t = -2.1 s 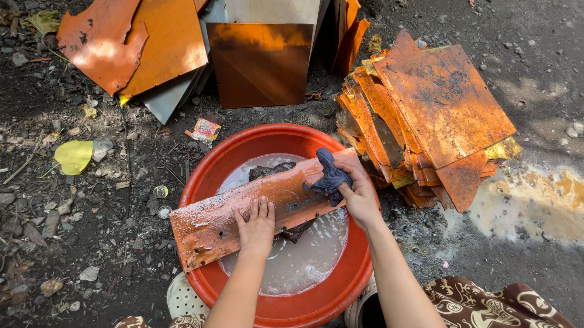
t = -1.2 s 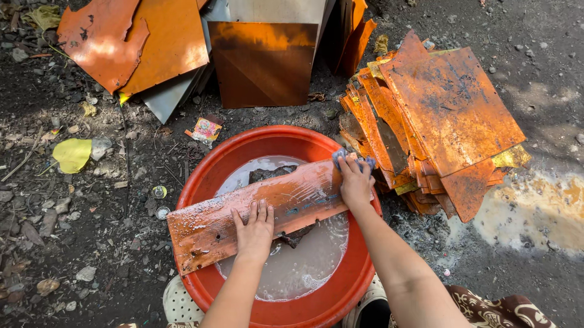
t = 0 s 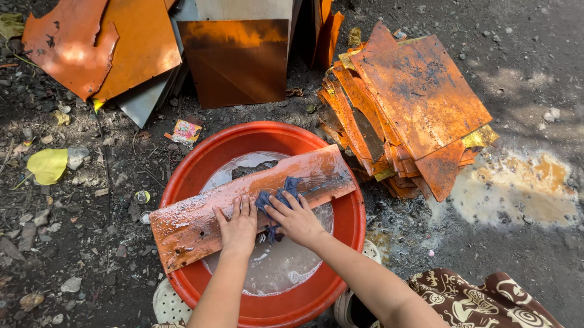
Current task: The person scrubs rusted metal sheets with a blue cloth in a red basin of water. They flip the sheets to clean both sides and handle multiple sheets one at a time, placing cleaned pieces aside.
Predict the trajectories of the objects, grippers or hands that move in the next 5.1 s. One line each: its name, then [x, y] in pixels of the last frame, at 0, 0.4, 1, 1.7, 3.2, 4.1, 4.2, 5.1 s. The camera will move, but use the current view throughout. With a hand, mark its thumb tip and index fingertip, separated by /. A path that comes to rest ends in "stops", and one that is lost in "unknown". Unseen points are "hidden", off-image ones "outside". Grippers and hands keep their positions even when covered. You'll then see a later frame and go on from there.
blue cloth: [276, 202] [331, 175] [278, 180] [329, 163] [292, 262] [246, 196] [245, 205] [195, 209]
left hand: [247, 223]/[251, 203] [247, 224]/[251, 201] [245, 220]/[249, 197] [248, 228]/[252, 201] [252, 242]/[255, 219] [218, 206]/[218, 206] [215, 207]/[215, 208] [221, 208]/[208, 188]
right hand: [279, 231]/[269, 209] [319, 184]/[326, 164] [288, 208]/[263, 194] [324, 175]/[324, 155] [291, 274]/[280, 263] [275, 193]/[271, 184] [275, 195]/[269, 186] [270, 223]/[266, 188]

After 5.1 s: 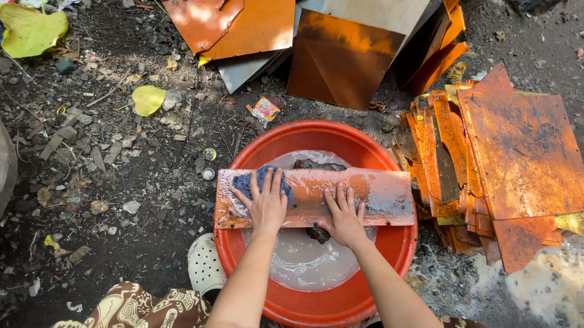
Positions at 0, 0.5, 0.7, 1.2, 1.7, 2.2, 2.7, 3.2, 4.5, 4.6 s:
blue cloth: [260, 184] [260, 172] [272, 179] [239, 176] [229, 174] [275, 203] [261, 207] [287, 208] [288, 182] [250, 162]
left hand: [282, 192]/[278, 170] [277, 187]/[281, 172] [289, 188]/[292, 172] [258, 187]/[261, 172] [245, 188]/[249, 170] [287, 222]/[296, 205] [270, 226]/[279, 208] [294, 228]/[303, 209] [300, 202]/[308, 188] [260, 182]/[270, 165]

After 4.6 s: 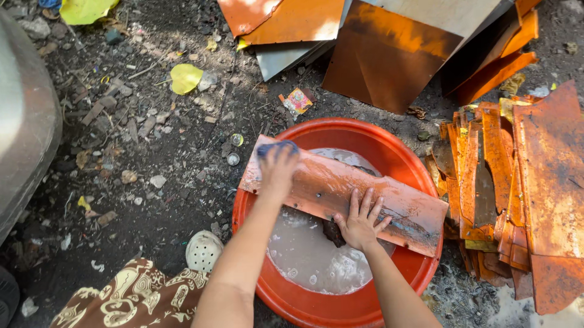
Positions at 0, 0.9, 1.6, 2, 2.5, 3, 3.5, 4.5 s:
blue cloth: [276, 150] [303, 184] [328, 180] [321, 185] [396, 200] [378, 199] [337, 180] [439, 202]
long narrow orange and grey metal sheet: [343, 195] [348, 196] [346, 195] [344, 193] [335, 190] stops
left hand: [284, 172]/[296, 156] [314, 203]/[324, 187] [340, 204]/[348, 183] [294, 206]/[284, 170] [298, 206]/[288, 170] [298, 207]/[292, 171] [303, 208]/[295, 171] [307, 208]/[300, 172]
right hand: [335, 218]/[356, 193] [337, 217]/[359, 192] [340, 218]/[361, 194] [315, 188]/[333, 167] [389, 206]/[407, 188] [364, 215]/[367, 198] [326, 204]/[322, 183] [427, 212]/[434, 197]

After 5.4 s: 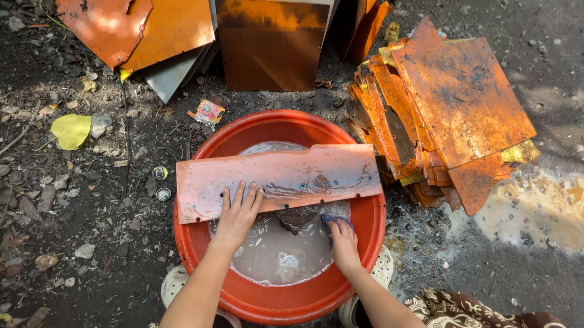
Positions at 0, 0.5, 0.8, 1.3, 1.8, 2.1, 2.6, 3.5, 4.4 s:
blue cloth: [336, 225] [315, 250] [331, 244] [274, 187] [302, 157] [312, 169] [276, 167] [333, 135] [282, 185]
long narrow orange and grey metal sheet: [278, 181] [279, 178] [268, 193] [264, 192] [263, 196] [264, 192] [263, 195] stops
left hand: [244, 214]/[257, 190] [239, 192]/[244, 180] [234, 193]/[236, 177] [264, 225]/[252, 178] [267, 230]/[252, 181] [268, 229]/[252, 180] [268, 230]/[250, 181] stops
right hand: [336, 239]/[330, 222] [320, 272]/[307, 252] [337, 257]/[333, 233] [273, 220]/[267, 196] [289, 176]/[289, 159] [312, 190]/[304, 177] [286, 192]/[269, 177] [332, 151]/[324, 137] [292, 208]/[276, 189]

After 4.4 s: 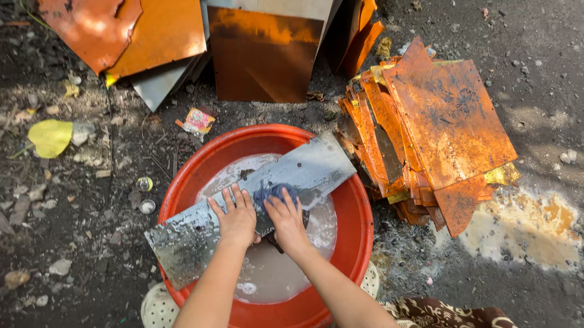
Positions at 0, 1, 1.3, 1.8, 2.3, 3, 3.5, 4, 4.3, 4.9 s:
blue cloth: [276, 197] [320, 151] [326, 131] [286, 168] [276, 206] [316, 216] [294, 263] [274, 234] [256, 231] [289, 200]
long narrow orange and grey metal sheet: [252, 207] [255, 205] [254, 202] [255, 205] [255, 210] [258, 207] [264, 199] [256, 213] [265, 196] [285, 202]
left hand: [257, 240]/[242, 189] [262, 242]/[245, 190] [261, 242]/[244, 190] [260, 242]/[243, 189] [261, 243]/[244, 191] [265, 241]/[245, 189] [273, 254]/[274, 234] [268, 232]/[256, 217] [243, 218]/[238, 214] [282, 185]/[281, 185]
right hand: [285, 221]/[270, 201] [323, 173]/[314, 156] [321, 147]/[322, 128] [299, 187]/[284, 173] [284, 226]/[268, 212] [322, 235]/[316, 218] [295, 277]/[291, 255] [287, 236]/[281, 208] [331, 176]/[343, 170] [350, 213]/[349, 206]

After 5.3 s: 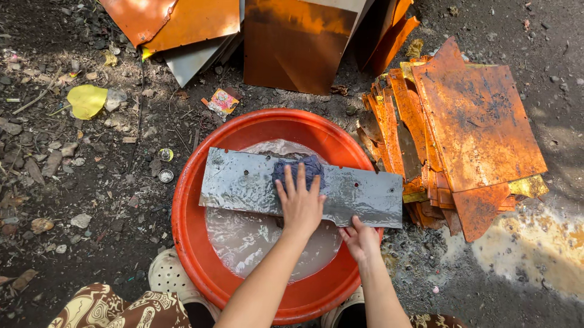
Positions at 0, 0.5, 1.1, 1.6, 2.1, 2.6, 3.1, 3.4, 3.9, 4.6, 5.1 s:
blue cloth: [299, 171] [276, 177] [272, 183] [241, 168] [248, 158] [257, 157] [277, 179] [214, 173] [290, 183] [294, 171] [313, 179]
left hand: [322, 194]/[316, 174] [287, 197]/[298, 180] [282, 202]/[294, 185] [262, 186]/[265, 167] [260, 173]/[267, 158] [267, 172]/[276, 155] [291, 194]/[297, 178] [229, 187]/[236, 170] [299, 200]/[309, 185] [303, 189]/[313, 173] [325, 193]/[330, 179]
right hand: [359, 217]/[359, 211] [311, 226]/[319, 189] [305, 225]/[313, 191] [327, 181]/[339, 169] [331, 179]/[344, 187] [330, 178]/[343, 185] [331, 176]/[343, 184] stops

